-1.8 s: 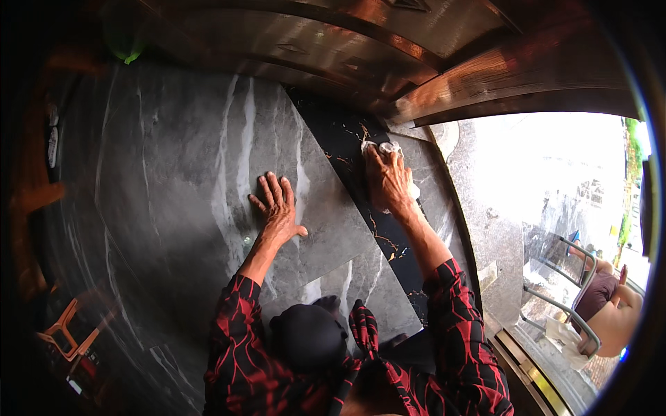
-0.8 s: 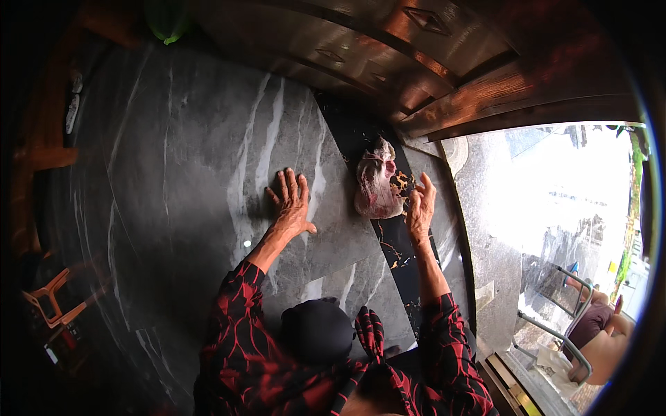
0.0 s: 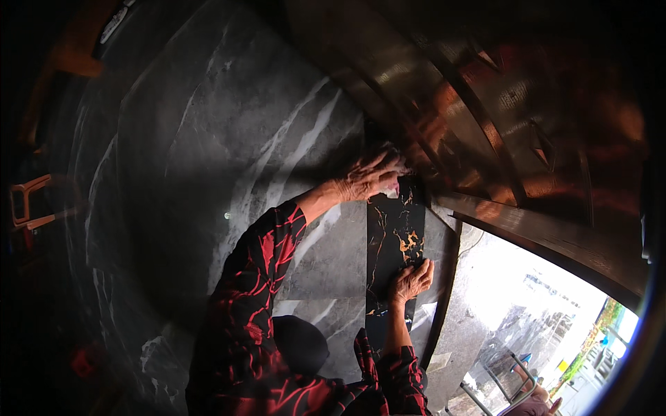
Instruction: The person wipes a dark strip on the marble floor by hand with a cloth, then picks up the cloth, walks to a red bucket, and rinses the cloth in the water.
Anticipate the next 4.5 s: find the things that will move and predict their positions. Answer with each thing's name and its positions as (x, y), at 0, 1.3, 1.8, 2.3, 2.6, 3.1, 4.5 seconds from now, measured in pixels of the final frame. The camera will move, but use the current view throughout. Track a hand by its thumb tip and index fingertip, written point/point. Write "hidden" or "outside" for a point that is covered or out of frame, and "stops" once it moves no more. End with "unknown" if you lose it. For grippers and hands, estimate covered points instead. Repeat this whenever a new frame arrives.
white and pink cloth: (387, 173) (216, 176) (334, 259) (150, 181) (305, 178) (291, 246) (295, 346)
left hand: (387, 184)/(398, 172) (237, 201)/(229, 184) (326, 284)/(323, 274) (164, 191)/(153, 184) (294, 210)/(298, 201) (274, 261)/(276, 259) (312, 281)/(316, 276)
right hand: (412, 268)/(430, 260) (415, 261)/(433, 255) (436, 294)/(441, 286) (424, 345)/(423, 339) (404, 343)/(402, 338) (401, 343)/(401, 338) (294, 362)/(293, 356)

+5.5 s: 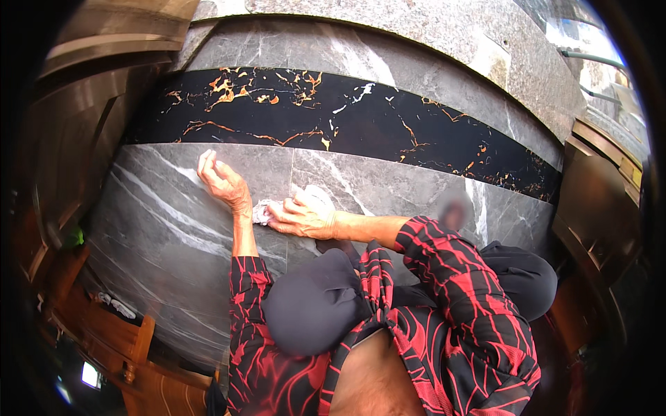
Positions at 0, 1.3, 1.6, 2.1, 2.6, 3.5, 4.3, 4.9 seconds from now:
white and pink cloth: (291, 208) (425, 115) (489, 152) (515, 201) (507, 260) (537, 209) (539, 214) (519, 246)
left hand: (221, 159)/(215, 152) (229, 168)/(210, 162) (232, 169)/(231, 158) (453, 142)/(463, 132) (449, 200)/(484, 177) (473, 208)/(505, 184) (484, 219)/(512, 197) (445, 187)/(465, 168)
right hand: (293, 222)/(272, 215) (422, 126)/(433, 104) (486, 161)/(498, 143) (513, 202)/(525, 195) (511, 265)/(517, 265) (527, 217)/(539, 213) (537, 217)/(544, 219) (517, 247)/(524, 247)

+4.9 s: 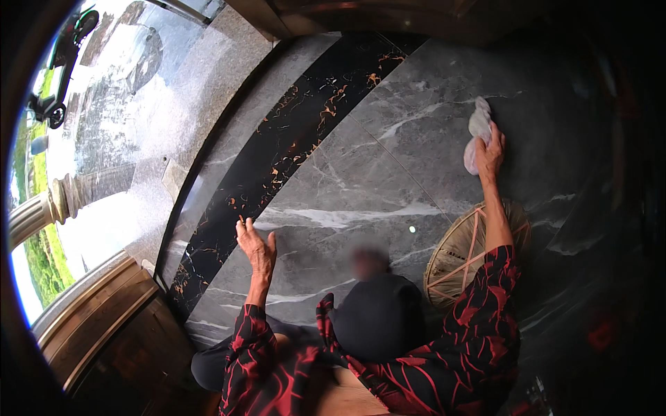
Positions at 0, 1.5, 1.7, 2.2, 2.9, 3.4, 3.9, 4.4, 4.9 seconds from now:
white and pink cloth: (478, 133) (381, 110) (437, 189) (347, 76) (330, 56) (244, 133) (299, 105) (221, 210) (231, 210)
left hand: (272, 234)/(249, 219) (234, 226)/(221, 225) (248, 214)/(233, 211) (267, 205)/(245, 199) (271, 208)/(249, 198) (272, 207)/(250, 198) (251, 209)/(246, 203) (231, 273)/(228, 268) (242, 294)/(242, 291)
right hand: (477, 137)/(487, 121) (383, 116)/(376, 98) (434, 193)/(446, 174) (363, 83)/(364, 57) (325, 51)/(324, 34) (255, 148)/(243, 130) (300, 114)/(289, 93) (241, 220)/(221, 208) (239, 216)/(225, 202)

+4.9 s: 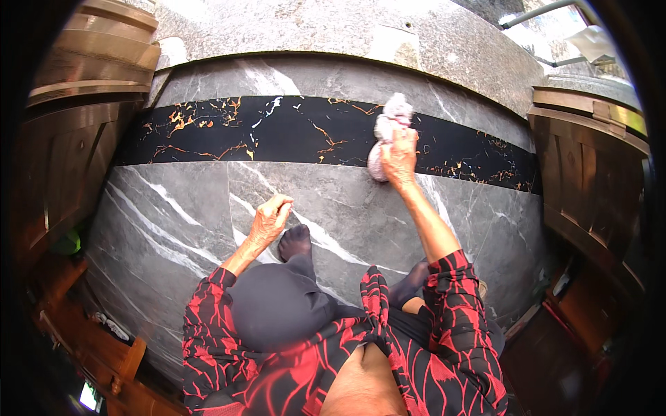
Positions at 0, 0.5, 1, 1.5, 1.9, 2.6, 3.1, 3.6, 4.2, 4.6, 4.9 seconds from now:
white and pink cloth: (389, 133) (382, 135) (327, 155) (316, 151) (454, 221) outside (535, 409) outside outside outside outside
left hand: (286, 205)/(288, 202) (272, 194)/(276, 191) (181, 248)/(187, 239) (378, 299)/(383, 298) (375, 279)/(379, 286) outside outside (545, 403)/(548, 404) outside outside outside
right hand: (387, 145)/(395, 123) (379, 137)/(383, 121) (314, 197)/(323, 158) (314, 184)/(316, 158) (456, 215)/(444, 200) outside (542, 407)/(548, 396) outside outside outside outside

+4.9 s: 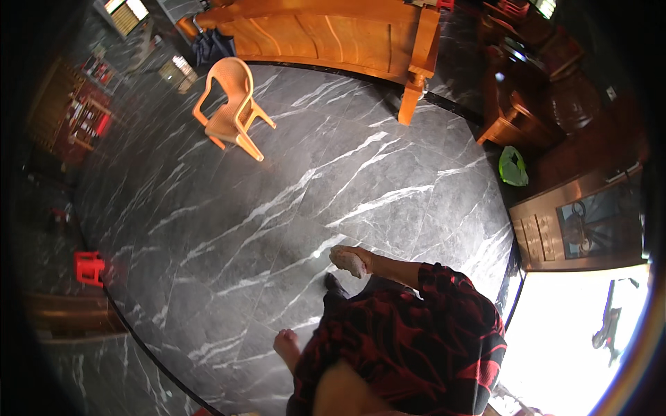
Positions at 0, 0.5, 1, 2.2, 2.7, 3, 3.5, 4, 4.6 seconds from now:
white and pink cloth: (348, 261) (347, 216) (241, 182) (141, 145) (141, 128) (135, 120) (126, 110) (126, 98) (129, 85)
left hand: (286, 330)/(288, 335) (256, 243)/(259, 244) (230, 269)/(230, 272) (145, 198)/(145, 199) (124, 157)/(125, 158) (124, 148)/(125, 148) (119, 146)/(119, 146) (116, 116)/(116, 116) (121, 110)/(120, 112)
right hand: (340, 246)/(333, 253) (341, 217)/(336, 215) (234, 176)/(233, 183) (140, 140)/(138, 146) (138, 133)/(139, 134) (134, 122)/(134, 124) (125, 109)/(125, 113) (127, 96)/(126, 98) (128, 84)/(127, 86)

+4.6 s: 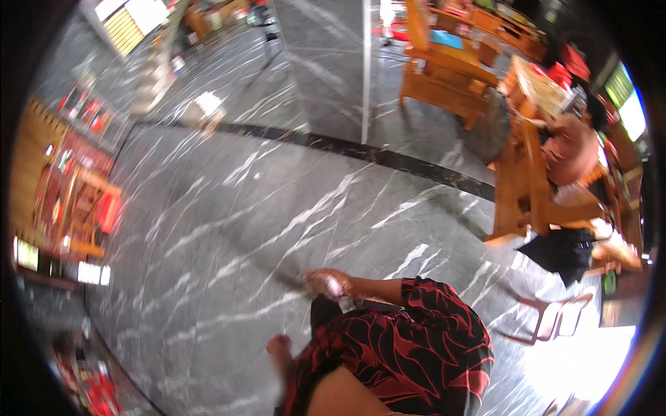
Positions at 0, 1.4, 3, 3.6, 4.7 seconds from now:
white and pink cloth: (326, 283) (365, 160) (245, 60) (225, 38) (238, 7)
left hand: (289, 338)/(288, 341) (307, 166)/(308, 168) (215, 123)/(216, 123) (195, 89)/(196, 90) (215, 39)/(215, 40)
right hand: (320, 278)/(310, 280) (374, 151)/(363, 148) (246, 58)/(241, 60) (227, 36)/(222, 38) (242, 6)/(239, 6)

